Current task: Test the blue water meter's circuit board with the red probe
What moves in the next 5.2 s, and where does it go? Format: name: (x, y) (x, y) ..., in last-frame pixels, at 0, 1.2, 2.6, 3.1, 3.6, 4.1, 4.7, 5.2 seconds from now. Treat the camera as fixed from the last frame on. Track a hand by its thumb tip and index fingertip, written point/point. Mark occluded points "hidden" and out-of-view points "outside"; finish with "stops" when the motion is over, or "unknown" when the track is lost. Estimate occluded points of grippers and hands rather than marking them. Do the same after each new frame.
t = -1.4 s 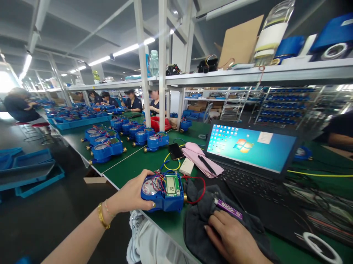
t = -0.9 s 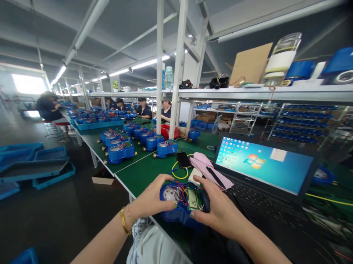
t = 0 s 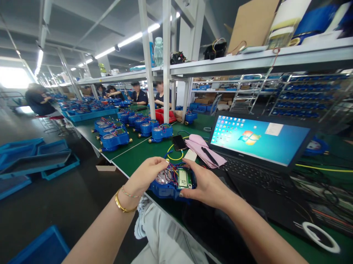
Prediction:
blue-handled cutting pliers: (169, 159) (169, 159) (189, 134) (193, 176) (188, 176) (190, 167) (167, 156) (167, 156)
red wire probe: (196, 174) (196, 174) (196, 174) (196, 174) (196, 174) (196, 174) (196, 174) (200, 167)
left hand: (171, 163)/(169, 167) (174, 169)/(173, 166) (169, 172)/(173, 169) (168, 172)/(168, 171) (167, 171)/(167, 172) (168, 171)/(168, 173) (164, 164)/(163, 167) (161, 160)/(158, 164)
right hand: (185, 192)/(182, 161) (284, 171)/(273, 169) (186, 132)/(180, 140) (184, 171)/(187, 185) (183, 174)/(182, 187) (184, 161)/(184, 172) (191, 145)/(192, 149) (200, 163)/(205, 167)

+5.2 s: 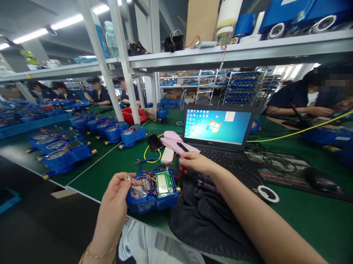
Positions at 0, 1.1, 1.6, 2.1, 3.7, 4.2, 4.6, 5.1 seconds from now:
red wire probe: (178, 167) (172, 148) (198, 148) (200, 163) (194, 150) (194, 155) (187, 154) (180, 159)
left hand: (133, 175)/(130, 179) (158, 146)/(164, 146) (179, 138)/(181, 142) (182, 169)/(182, 181) unknown
right hand: (178, 164)/(182, 166) (187, 149)/(187, 147) (181, 163)/(179, 161) (183, 163)/(185, 162) (183, 167)/(179, 165) (190, 177)/(178, 164) (181, 168)/(177, 166) (168, 183)/(167, 180)

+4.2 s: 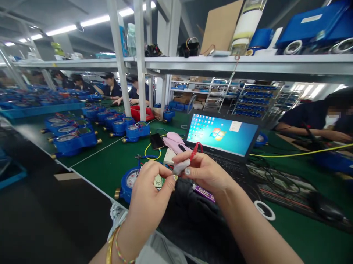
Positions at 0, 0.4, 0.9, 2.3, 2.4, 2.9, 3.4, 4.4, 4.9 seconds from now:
blue water meter: (145, 186) (145, 186) (150, 183) (149, 182) (149, 182) (148, 181) stops
red wire probe: (192, 155) (185, 154) (177, 158) (171, 164) (171, 164) (171, 164) (168, 163) (171, 161) (171, 163)
left hand: (170, 175)/(171, 182) (166, 176)/(169, 183) (161, 197)/(154, 166) (165, 200)/(154, 173) (165, 199)/(154, 173) (164, 196)/(154, 172) (161, 193)/(153, 172) (164, 196)/(154, 172) (162, 192)/(154, 171)
right hand: (184, 173)/(175, 161) (178, 165)/(174, 163) (163, 177)/(162, 175) (159, 189)/(157, 190) (159, 189)/(157, 190) (160, 190)/(156, 190) (158, 187)/(155, 188) (160, 182)/(156, 184) (160, 187)/(156, 187)

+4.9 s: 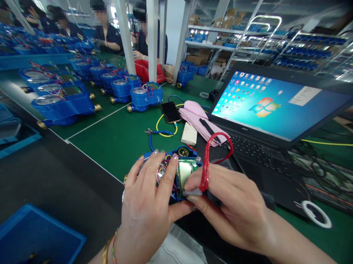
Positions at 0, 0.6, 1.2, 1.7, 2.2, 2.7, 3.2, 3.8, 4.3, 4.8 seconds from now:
red wire probe: (213, 155) (207, 155) (214, 151) (215, 151) (218, 152) (218, 154) (211, 155) (201, 150) (201, 158) (200, 158)
left hand: (193, 197)/(176, 162) (192, 195)/(174, 161) (193, 196)/(175, 160) (193, 195)/(175, 158) (190, 192)/(175, 159) (191, 192)/(175, 158) (190, 190)/(175, 158) (189, 192)/(173, 160) (187, 189)/(174, 159) (187, 189)/(174, 159)
right hand: (194, 196)/(188, 196) (192, 196)/(186, 195) (191, 186)/(189, 188) (194, 187)/(191, 190) (195, 187)/(190, 188) (195, 190)/(189, 189) (193, 193)/(185, 191) (190, 188)/(187, 193) (190, 196)/(185, 196) (191, 196)/(185, 196)

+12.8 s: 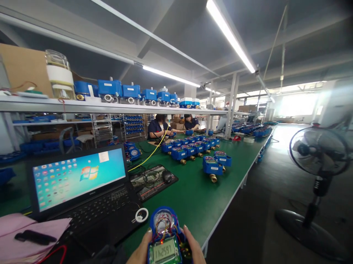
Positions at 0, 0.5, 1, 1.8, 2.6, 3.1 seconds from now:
blue water meter: hidden (192, 186) (195, 177) hidden hidden hidden

